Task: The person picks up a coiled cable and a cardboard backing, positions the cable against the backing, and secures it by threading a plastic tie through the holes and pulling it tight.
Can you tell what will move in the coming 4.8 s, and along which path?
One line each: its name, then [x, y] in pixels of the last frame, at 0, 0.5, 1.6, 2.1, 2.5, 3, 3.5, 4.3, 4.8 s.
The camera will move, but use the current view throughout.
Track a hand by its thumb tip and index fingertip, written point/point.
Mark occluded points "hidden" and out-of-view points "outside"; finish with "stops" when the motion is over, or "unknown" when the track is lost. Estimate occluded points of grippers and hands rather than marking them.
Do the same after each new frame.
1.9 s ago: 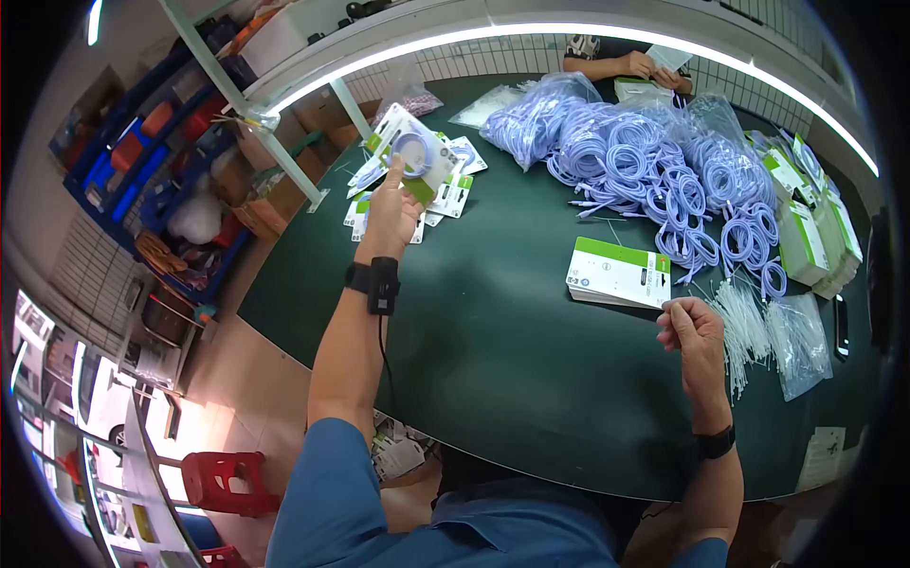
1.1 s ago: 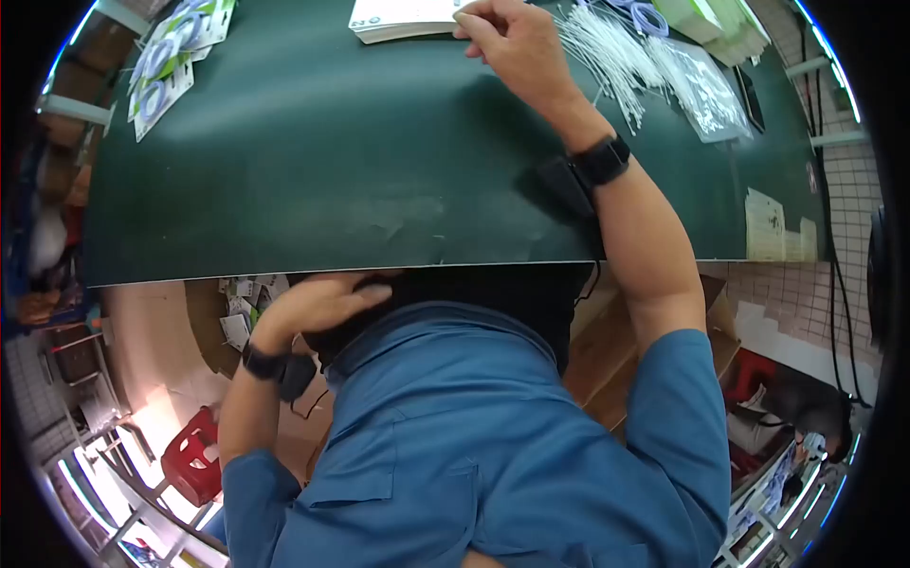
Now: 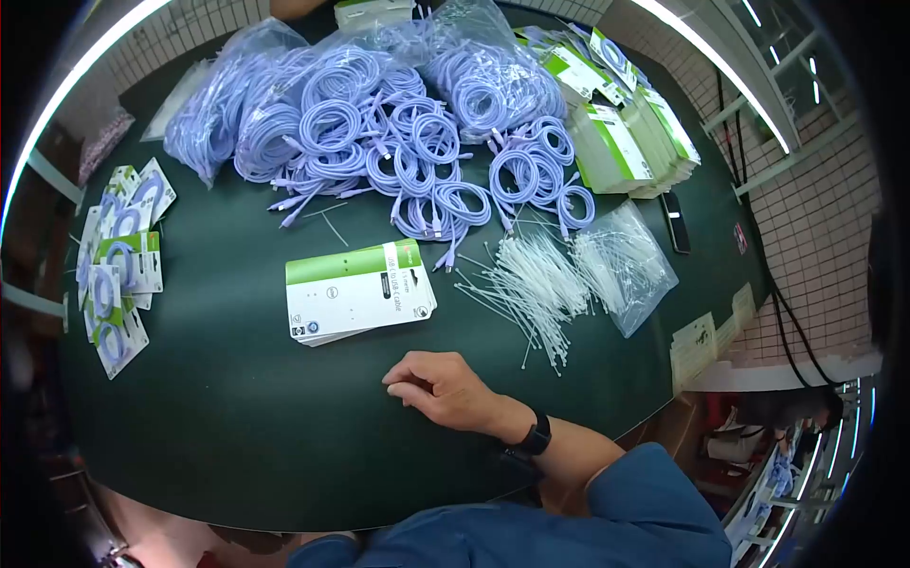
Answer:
coiled purple cable: hidden hidden hidden hidden [337, 116] [343, 287] [441, 406] [404, 359] [402, 385]
left hand: [362, 411]/[353, 386] [362, 474]/[352, 449] [425, 468]/[451, 429] [423, 344]/[441, 323] [399, 314]/[415, 300] [270, 234]/[320, 227] [388, 378]/[427, 387] [409, 406]/[435, 392] [379, 391]/[383, 399]
right hand: [391, 389]/[388, 383] [411, 383]/[410, 374] [446, 137]/[492, 116] [343, 171]/[354, 130] [351, 120]/[340, 98] [336, 303]/[314, 293] [435, 421]/[434, 414] [444, 373]/[403, 359] [427, 374]/[410, 397]

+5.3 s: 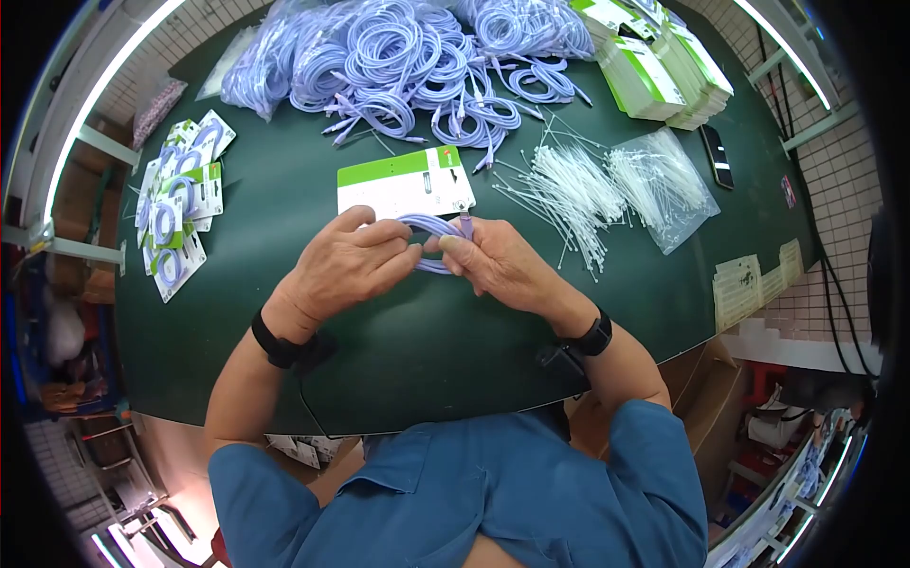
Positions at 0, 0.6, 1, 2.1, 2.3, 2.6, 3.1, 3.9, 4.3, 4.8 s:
coiled purple cable: [422, 244] [414, 266] [403, 302] [412, 280] [416, 282] [418, 296] [419, 297] [424, 291] [439, 246] [446, 238]
left hand: [393, 266]/[406, 251] [395, 248]/[397, 216] [395, 283]/[416, 239] [394, 249]/[398, 248] [401, 251]/[404, 254] [412, 271]/[408, 265] [421, 300]/[424, 275] [420, 279]/[422, 257] [412, 265]/[343, 193] [487, 290]/[489, 226]
right hand: [443, 229]/[453, 263] [436, 247]/[424, 278] [411, 309]/[408, 328] [420, 265]/[428, 302] [417, 282]/[431, 306] [425, 306]/[438, 324] [430, 310]/[442, 322] [424, 289]/[443, 292] [450, 248]/[457, 271] [469, 236]/[466, 229]

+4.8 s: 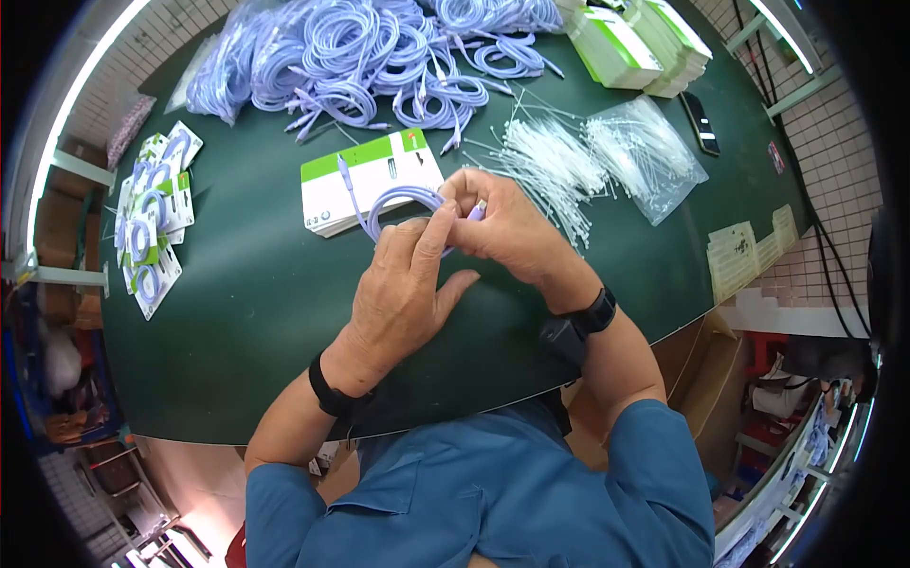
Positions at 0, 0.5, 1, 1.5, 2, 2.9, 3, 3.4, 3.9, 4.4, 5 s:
coiled purple cable: [409, 223] [416, 241] [425, 253] [384, 229] [387, 234] [404, 239] [405, 242] [405, 249] [391, 270] [369, 281] [438, 181]
left hand: [461, 276]/[453, 203] [442, 286]/[448, 270] [440, 309]/[451, 295] [415, 276]/[415, 264] [407, 286]/[419, 276] [412, 287]/[433, 272] [413, 291]/[432, 280] [400, 299]/[415, 287] [376, 322]/[380, 324] [352, 320]/[356, 326] [365, 241]/[356, 193]
right hand: [435, 218]/[433, 211] [440, 206]/[414, 200] [444, 210]/[411, 220] [465, 206]/[455, 149] [430, 273]/[392, 247] [429, 295]/[410, 251] [435, 299]/[416, 257] [435, 296]/[425, 267] [431, 328]/[422, 303] [411, 325]/[395, 313] [459, 232]/[452, 214]

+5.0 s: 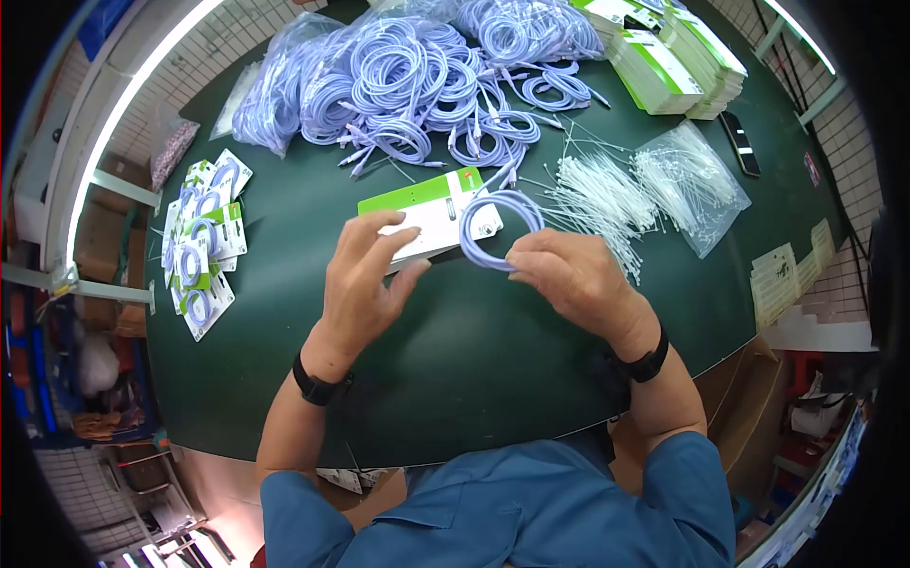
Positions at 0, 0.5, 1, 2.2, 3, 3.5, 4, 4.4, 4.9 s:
coiled purple cable: [500, 230] [524, 206] [536, 193] [448, 303] [457, 273] [449, 289] [453, 293] [454, 301] [447, 290]
green and white cardboard backing: [428, 214] [442, 212] [436, 189] [433, 353] [465, 282] [458, 300] [465, 310] [465, 313] [456, 297]
left hand: [428, 284]/[419, 239] [422, 266]/[418, 183] [391, 213]/[400, 194] [426, 348]/[461, 343] [462, 319]/[468, 288] [440, 288]/[441, 272] [440, 286]/[452, 275] [442, 288]/[455, 281] [437, 289]/[441, 275]
right hand: [521, 280]/[516, 264] [534, 249]/[538, 230] [547, 235]/[552, 217] [467, 339]/[469, 332] [487, 314]/[480, 297] [469, 332]/[456, 315] [474, 338]/[462, 319] [478, 342]/[467, 327] [464, 334]/[456, 318]

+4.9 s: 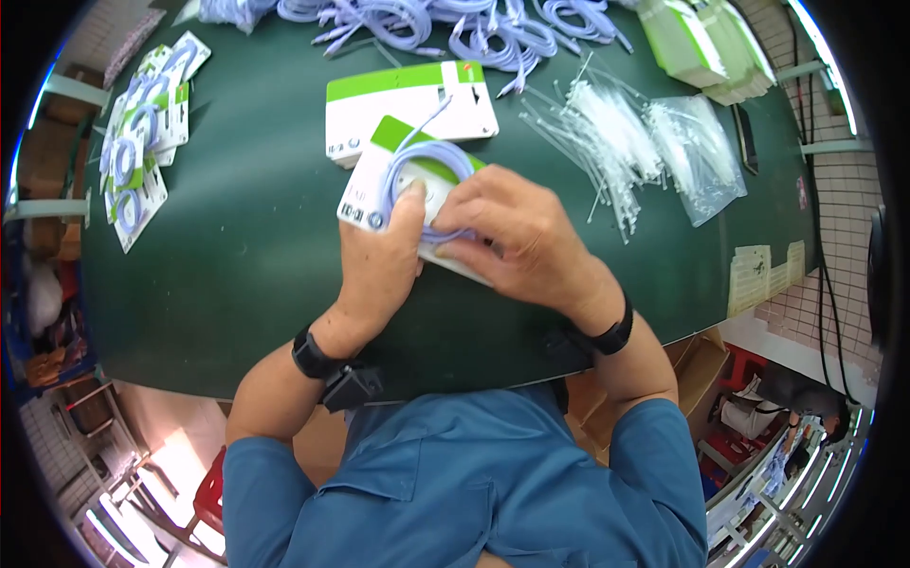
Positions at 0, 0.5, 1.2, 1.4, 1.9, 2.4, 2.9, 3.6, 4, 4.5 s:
coiled purple cable: [431, 190] [403, 176] [382, 167] [390, 187] [524, 318] [597, 412] [598, 454] [607, 437] [607, 428] [448, 142]
green and white cardboard backing: [435, 203] [423, 182] [407, 172] [412, 191] [493, 308] [509, 362] [509, 389] [514, 394] [518, 387] [463, 135]
white plastic zip tie: hidden hidden [550, 131] [555, 120] [530, 145] [532, 170] [550, 319] [509, 338] [509, 323] [440, 232]
left hand: [417, 187]/[423, 172] [391, 173]/[400, 149] [372, 168]/[376, 153] [374, 182]/[372, 156] [461, 306]/[481, 281] [469, 357]/[496, 338] [475, 380]/[504, 369] [477, 372]/[505, 356] [488, 358]/[513, 345] [442, 142]/[440, 118]
right hand: [445, 248]/[441, 226] [528, 163]/[533, 145] [557, 144]/[568, 140] [562, 132]/[566, 134] [540, 161]/[542, 169] [535, 189]/[544, 186] [511, 336]/[518, 315] [500, 343]/[499, 331] [511, 336]/[505, 325] [579, 192]/[611, 174]

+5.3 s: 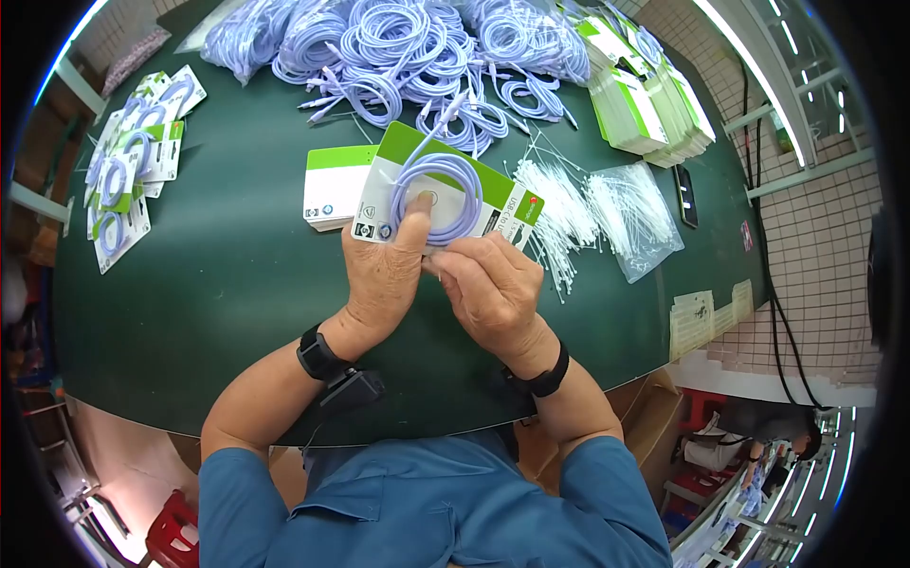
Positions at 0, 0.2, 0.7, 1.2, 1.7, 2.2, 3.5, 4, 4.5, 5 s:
coiled purple cable: [437, 197] [432, 196] [438, 201] [444, 212] [452, 208] [454, 198] [443, 198] [450, 202] [448, 197] [459, 214]
green and white cardboard backing: [446, 195] [442, 197] [441, 198] [447, 206] [452, 205] [456, 197] [451, 199] [455, 199] [451, 197] [463, 212]
white plastic zip tie: [425, 258] [423, 275] [441, 277] [434, 277] [433, 268] [433, 293] [437, 302] [428, 303] [458, 274] [479, 219]
left hand: [425, 200]/[423, 193] [422, 198]/[422, 192] [428, 210]/[427, 202] [432, 213]/[428, 206] [434, 213]/[429, 200] [431, 205]/[425, 180] [425, 200]/[408, 169] [435, 204]/[424, 184] [429, 199]/[418, 183] [453, 223]/[448, 217]
right hand: [438, 266]/[438, 256] [428, 286]/[431, 286] [433, 260]/[437, 252] [438, 262]/[439, 255] [442, 256]/[444, 249] [428, 272]/[436, 265] [412, 296]/[441, 290] [414, 290]/[431, 291] [433, 261]/[450, 256] [462, 238]/[478, 229]

